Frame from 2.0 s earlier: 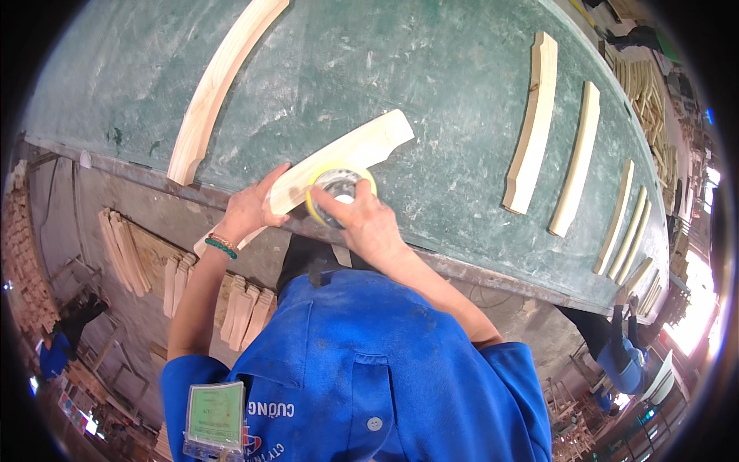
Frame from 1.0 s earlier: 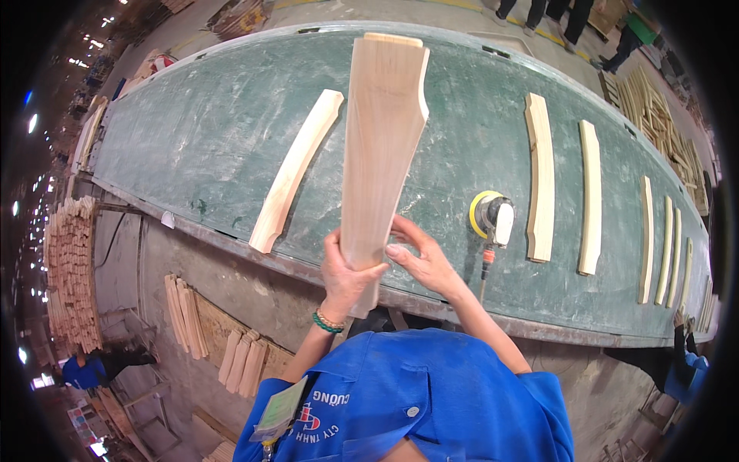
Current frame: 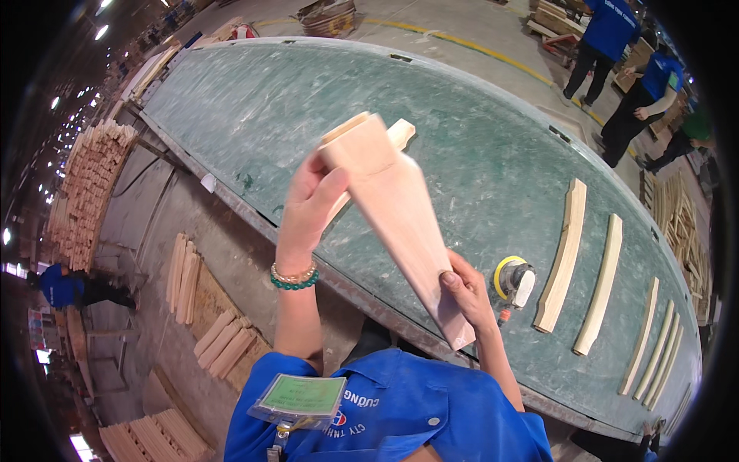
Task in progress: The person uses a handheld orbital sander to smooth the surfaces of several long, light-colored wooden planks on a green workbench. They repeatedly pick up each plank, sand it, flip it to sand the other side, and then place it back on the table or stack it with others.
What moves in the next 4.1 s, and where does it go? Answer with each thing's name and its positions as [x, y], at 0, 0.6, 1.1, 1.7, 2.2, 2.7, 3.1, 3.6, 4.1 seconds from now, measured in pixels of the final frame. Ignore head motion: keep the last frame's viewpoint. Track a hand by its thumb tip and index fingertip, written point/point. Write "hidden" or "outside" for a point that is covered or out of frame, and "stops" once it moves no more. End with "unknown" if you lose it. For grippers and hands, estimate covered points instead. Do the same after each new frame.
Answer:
orbital sander with yellow pad: [514, 281] [510, 278] [454, 266] [438, 230] [453, 228] [454, 247] [476, 237] [478, 236] [484, 232]
wide curved pale wooden plank: [404, 231] [389, 239] [392, 243] [383, 252] [384, 249] [367, 261] [385, 255] stops
left hand: [337, 168]/[346, 132] [253, 210]/[271, 198] [269, 209]/[274, 193] [259, 231]/[266, 216] [260, 230]/[269, 213] [249, 250]/[259, 236] [250, 242]/[261, 229] unknown
right hand: [440, 275]/[433, 251] [507, 286]/[529, 258] [451, 281]/[469, 246] [432, 243]/[441, 203] [446, 238]/[459, 203] [448, 257]/[453, 222] [471, 243]/[483, 214] [471, 236]/[484, 208] [478, 234]/[490, 209]

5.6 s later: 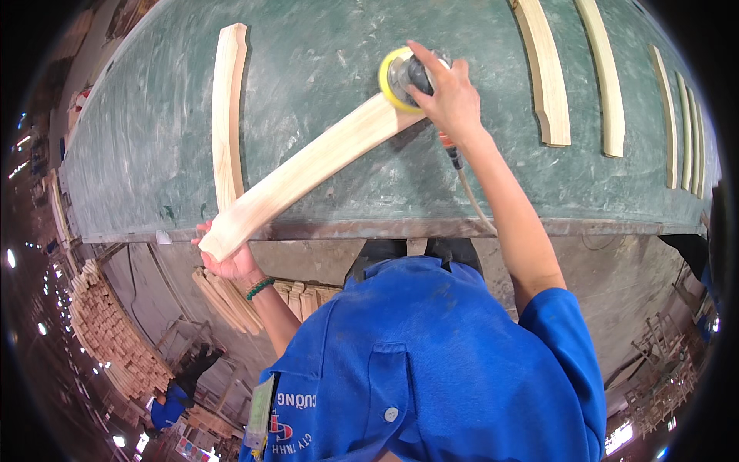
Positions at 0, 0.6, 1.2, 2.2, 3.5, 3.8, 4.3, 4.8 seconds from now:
orbital sander with yellow pad: [410, 80] [416, 71] [251, 234] [477, 104] stops
wide curved pale wooden plank: [318, 162] [303, 165] [291, 168] [255, 219] [298, 123] [301, 120] [305, 111] [306, 130]
curved pale wooden plank: [226, 121] [226, 121] [226, 121] [226, 121] [316, 113] [314, 119] [317, 111] [322, 126]
curved wooden plank with knot: [547, 67] [547, 67] [547, 67] [547, 67] [547, 67] [547, 67] [530, 27] [370, 92]
left hand: [202, 254]/[192, 241] [187, 252]/[176, 235] [167, 269]/[156, 249] [204, 273]/[205, 240] [322, 128]/[294, 114] [329, 129]/[284, 112] [325, 123]/[280, 108] [395, 149]/[371, 107]
right hand: [413, 85]/[414, 42] [422, 75]/[427, 32] [290, 267]/[229, 259] [394, 162]/[359, 111] [340, 168]/[346, 130] [515, 97]/[539, 74] [536, 101]/[538, 85] [481, 138]/[507, 91]

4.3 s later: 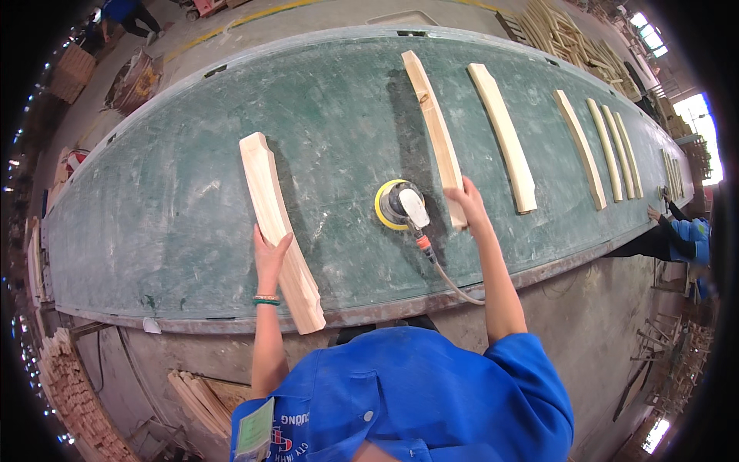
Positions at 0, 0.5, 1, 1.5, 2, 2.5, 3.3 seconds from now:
orbital sander with yellow pad: [401, 206] [401, 206] [394, 200] [359, 211] [361, 198] [356, 202] [355, 203]
curved wooden plank with knot: [436, 133] [321, 209] [350, 258] [354, 263] stops
left hand: [290, 235]/[255, 221] [340, 249]/[323, 220] [348, 309]/[338, 273] [352, 307]/[341, 270] [355, 307]/[344, 273] stops
right hand: [447, 192]/[450, 178] [407, 233]/[420, 192] [404, 205]/[400, 164] [369, 220]/[353, 182] [369, 209]/[355, 172] [366, 212]/[350, 176] [363, 213]/[346, 177]

